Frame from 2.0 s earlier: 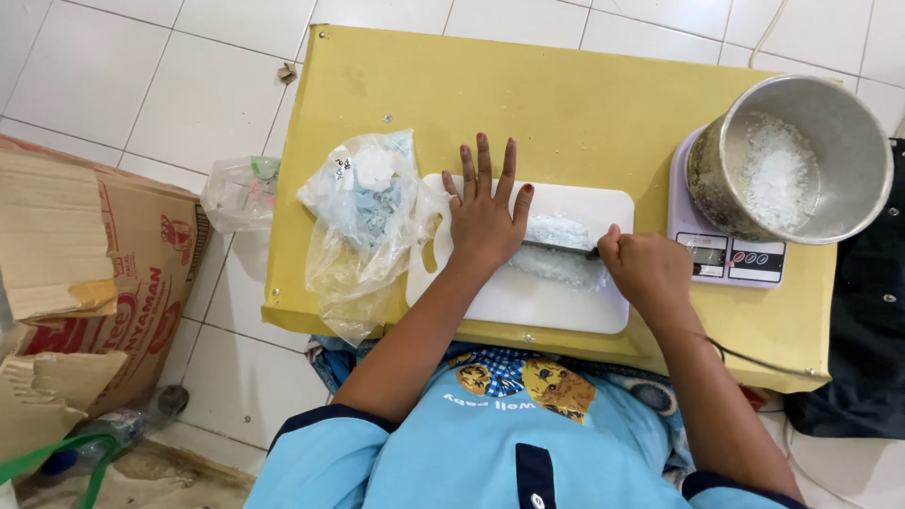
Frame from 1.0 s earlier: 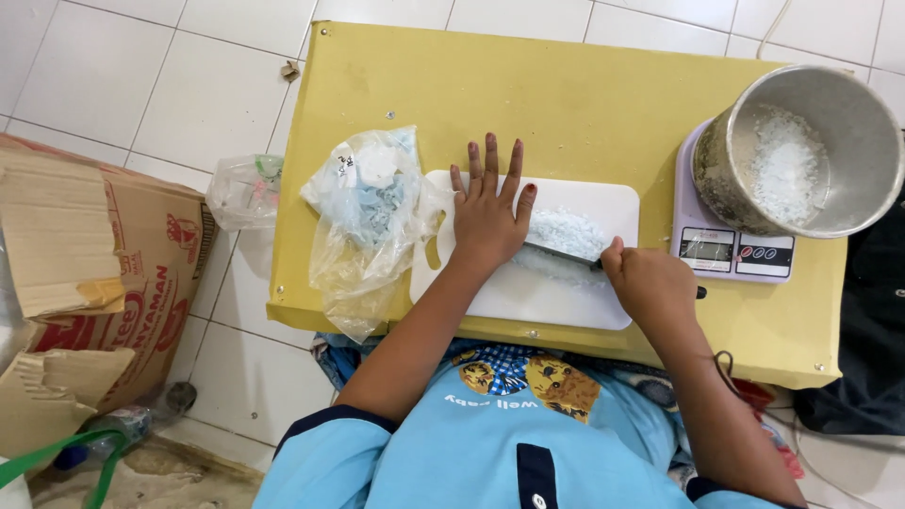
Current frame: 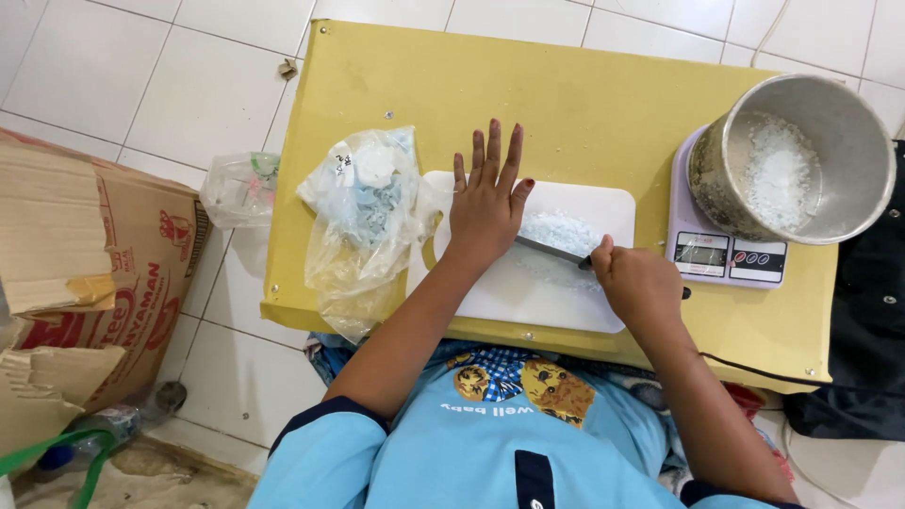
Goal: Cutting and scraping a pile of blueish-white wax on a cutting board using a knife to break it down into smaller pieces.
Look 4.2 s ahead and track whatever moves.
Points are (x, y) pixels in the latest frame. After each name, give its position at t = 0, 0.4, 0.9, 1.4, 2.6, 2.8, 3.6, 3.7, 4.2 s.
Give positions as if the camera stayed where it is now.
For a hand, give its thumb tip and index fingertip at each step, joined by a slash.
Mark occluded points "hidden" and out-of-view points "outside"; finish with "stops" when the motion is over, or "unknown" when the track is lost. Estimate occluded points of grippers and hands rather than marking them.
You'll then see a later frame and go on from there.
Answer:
kitchen knife with red and black handle: (573, 259) (571, 242) (572, 226) (572, 215) (576, 244) (582, 250) (580, 240) (584, 241) (607, 252)
left hand: (529, 179)/(521, 131) (514, 176)/(501, 134) (508, 174)/(496, 133) (509, 172)/(495, 131) (515, 172)/(508, 130) (514, 174)/(509, 131) (507, 168)/(496, 124) (477, 174)/(465, 124) (432, 247)/(421, 213)
right hand: (604, 244)/(616, 283) (608, 224)/(622, 260) (605, 205)/(623, 237) (603, 193)/(623, 223) (611, 227)/(621, 266) (610, 237)/(623, 272) (610, 221)/(620, 257) (615, 221)/(622, 266) (638, 243)/(637, 293)

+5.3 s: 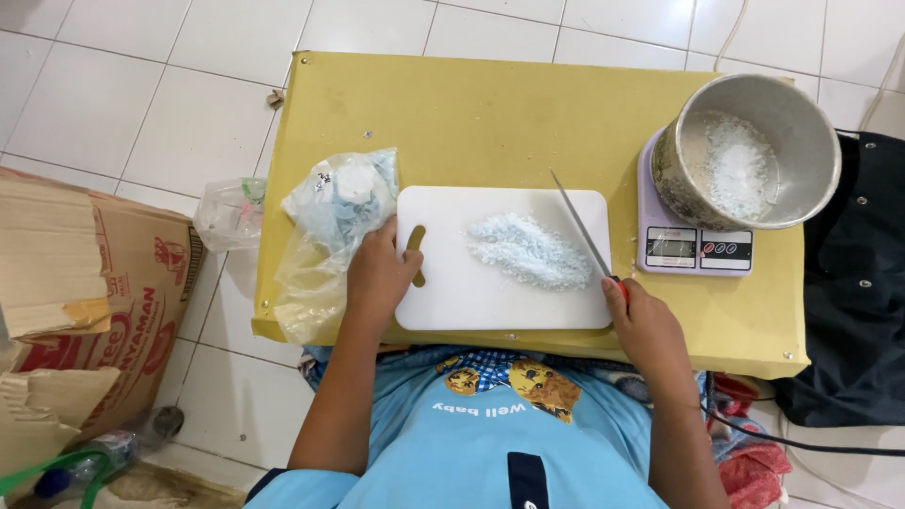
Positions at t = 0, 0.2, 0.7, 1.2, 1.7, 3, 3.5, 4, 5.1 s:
kitchen knife with red and black handle: (600, 262) (590, 263) (603, 259) (726, 225) (742, 257) (756, 236) (772, 222) (671, 197) (664, 167)
white plastic cutting board: (503, 259) (502, 262) (501, 264) (569, 198) (604, 163) (631, 174) (627, 175) (639, 177) (631, 181)
pile of blueish-white chopped wax: (529, 250) (529, 253) (532, 253) (600, 185) (645, 147) (669, 147) (674, 145) (720, 137) (788, 125)
left hand: (411, 251)/(392, 218) (410, 239)/(394, 225) (397, 241)/(396, 227) (439, 181)/(437, 165) (489, 131)/(484, 116) (525, 134)/(521, 116) (524, 136)/(519, 119) (528, 143)/(523, 122) (517, 147)/(513, 125)
right hand: (601, 280)/(612, 311) (603, 277)/(608, 311) (613, 284)/(623, 312) (731, 272)/(732, 282) (793, 286)/(796, 272) (782, 266)/(802, 297) (789, 260)/(790, 285) (697, 230)/(701, 244) (700, 207)/(703, 185)

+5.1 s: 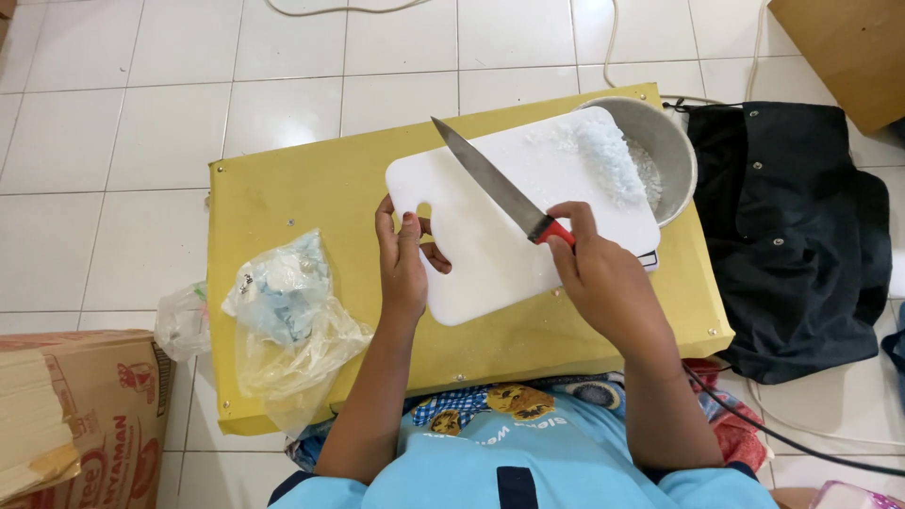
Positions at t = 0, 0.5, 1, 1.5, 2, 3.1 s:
kitchen knife with red and black handle: (523, 212) (611, 170) (556, 225) (650, 184) (625, 157) (651, 188)
white plastic cutting board: (523, 213) (518, 215) (511, 207) (507, 209) (511, 213) (495, 214)
pile of blueish-white chopped wax: (609, 157) (633, 156) (627, 163) hidden hidden hidden
left hand: (402, 217)/(399, 195) (400, 218)/(397, 195) (392, 213)/(388, 192) (393, 212)/(392, 192) (396, 215)/(395, 195) (371, 219)/(366, 197)
right hand: (560, 242)/(562, 218) (635, 209)/(638, 192) (596, 253)/(597, 236) (669, 221)/(676, 211) (652, 194)/(655, 183) (672, 229)/(680, 215)

